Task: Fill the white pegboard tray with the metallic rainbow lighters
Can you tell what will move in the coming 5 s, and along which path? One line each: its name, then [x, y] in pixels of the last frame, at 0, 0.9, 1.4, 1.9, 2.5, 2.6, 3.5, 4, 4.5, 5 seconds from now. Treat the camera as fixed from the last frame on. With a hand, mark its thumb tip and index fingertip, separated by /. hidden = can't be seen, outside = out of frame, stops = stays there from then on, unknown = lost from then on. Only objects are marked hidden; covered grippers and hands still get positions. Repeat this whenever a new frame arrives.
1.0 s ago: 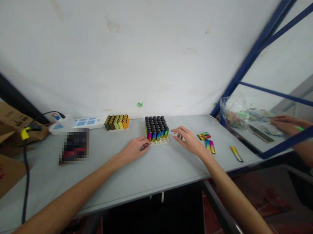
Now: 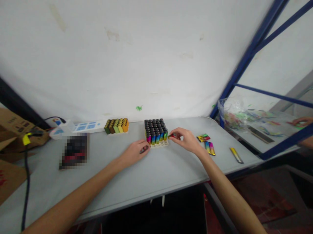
red-gold metallic lighter: [174, 136] [163, 138] stops
green-gold metallic lighter: [202, 136] [202, 136] hidden hidden [184, 135] [183, 131] [168, 136] stops
right hand: [171, 138]/[170, 135] [164, 138]/[161, 136] [188, 130]/[186, 127] unknown

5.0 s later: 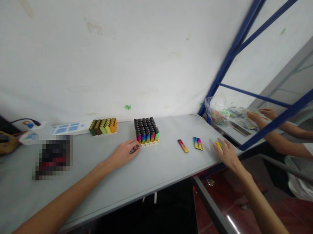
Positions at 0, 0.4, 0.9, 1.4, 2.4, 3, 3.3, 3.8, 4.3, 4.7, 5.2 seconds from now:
silver-gold metallic lighter: [220, 146] [189, 138] [176, 135] [179, 131] [149, 138] [139, 142] stops
magenta-gold metallic lighter: [200, 144] [188, 141] [182, 141] [177, 141] [177, 141] [177, 141] [177, 141] [177, 136] [164, 137] [151, 141] [144, 141]
blue-gold metallic lighter: [196, 143] [185, 141] [179, 142] [173, 142] stops
red-gold metallic lighter: [183, 146] [182, 144] [170, 142] stops
left hand: [140, 148]/[140, 150] [140, 148]/[140, 150] [139, 149]/[140, 150] [139, 149]/[140, 150] [131, 145]/[130, 149] [130, 145]/[127, 151] [132, 142]/[129, 147] [140, 146]/[143, 131] [139, 146]/[143, 132] [140, 147]/[144, 132] [142, 147]/[144, 132]
right hand: [213, 144]/[216, 139] [180, 143]/[183, 134] [171, 135]/[172, 129] [176, 132]/[175, 132] [149, 140]/[149, 134] [141, 143]/[138, 139] [144, 142]/[140, 134] [176, 138]/[175, 136] [165, 140]/[161, 136] [151, 142]/[151, 136] [146, 142]/[142, 139]

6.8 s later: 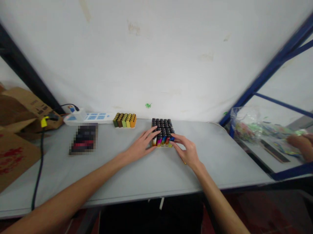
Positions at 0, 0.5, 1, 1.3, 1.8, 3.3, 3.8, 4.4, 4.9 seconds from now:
blue-gold metallic lighter: [171, 139] [164, 141] [164, 142] [164, 142] [164, 142] [164, 142] [164, 142] hidden hidden
red-gold metallic lighter: [186, 149] [186, 149] [186, 149] [181, 155] [174, 150] [168, 142] [167, 143] hidden hidden
right hand: [172, 144]/[171, 136] [165, 144]/[162, 138] [178, 141]/[176, 135] [181, 151]/[180, 143] [176, 149]/[174, 143] [173, 142]/[170, 137] [169, 142]/[167, 139] [167, 144]/[168, 124] [158, 142]/[157, 119]

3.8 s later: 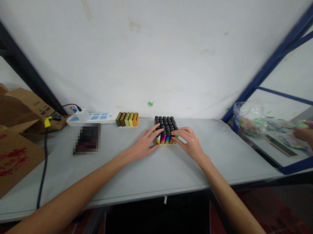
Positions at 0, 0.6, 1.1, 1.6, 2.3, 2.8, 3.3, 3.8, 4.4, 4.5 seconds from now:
white pegboard lighter tray: [167, 139] [168, 138] [165, 138] [166, 144] [181, 155] [190, 143] [189, 140] [193, 137] [191, 140] [191, 140]
white tray full of rainbow lighters: [165, 123] [165, 123] [162, 124] [162, 128] [164, 130] [157, 130] [151, 127] stops
bunch of metallic rainbow lighters: hidden hidden hidden hidden [179, 149] [190, 138] [189, 135] [198, 135] [200, 141] [200, 140]
left hand: [159, 144]/[165, 130] [163, 138]/[160, 118] [163, 138]/[161, 115] [158, 148]/[160, 117] [179, 125]/[177, 122] [169, 125]/[161, 121] [173, 127]/[173, 120] [198, 150]/[192, 125] [196, 154]/[197, 131] [196, 154]/[198, 131]
right hand: [173, 139]/[171, 135] [171, 140]/[171, 121] [162, 140]/[160, 117] [162, 148]/[160, 122] [171, 154]/[170, 142] [182, 134]/[185, 129] [180, 130]/[184, 127] [190, 123]/[190, 128] [194, 126]/[192, 125] [195, 125]/[193, 123]

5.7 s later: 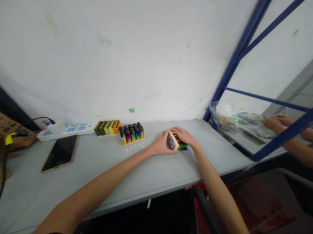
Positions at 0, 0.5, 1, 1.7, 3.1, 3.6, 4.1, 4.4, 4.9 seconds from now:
right hand: [173, 128]/[170, 131] [173, 128]/[172, 133] [175, 129]/[175, 133] [178, 129]/[177, 132] [182, 129]/[181, 132] [183, 129]/[182, 131] [181, 130]/[181, 131] stops

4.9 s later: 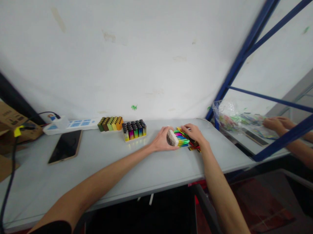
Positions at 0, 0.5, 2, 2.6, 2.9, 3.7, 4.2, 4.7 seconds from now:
bunch of metallic rainbow lighters: [186, 139] [187, 140] [193, 140] [197, 138] stops
right hand: [181, 127]/[181, 130] [182, 125]/[181, 129] [178, 126]/[179, 133] [175, 129]/[172, 135] [175, 130]/[174, 135] [172, 132]/[169, 132] [173, 131]/[171, 135] [173, 135]/[170, 132]

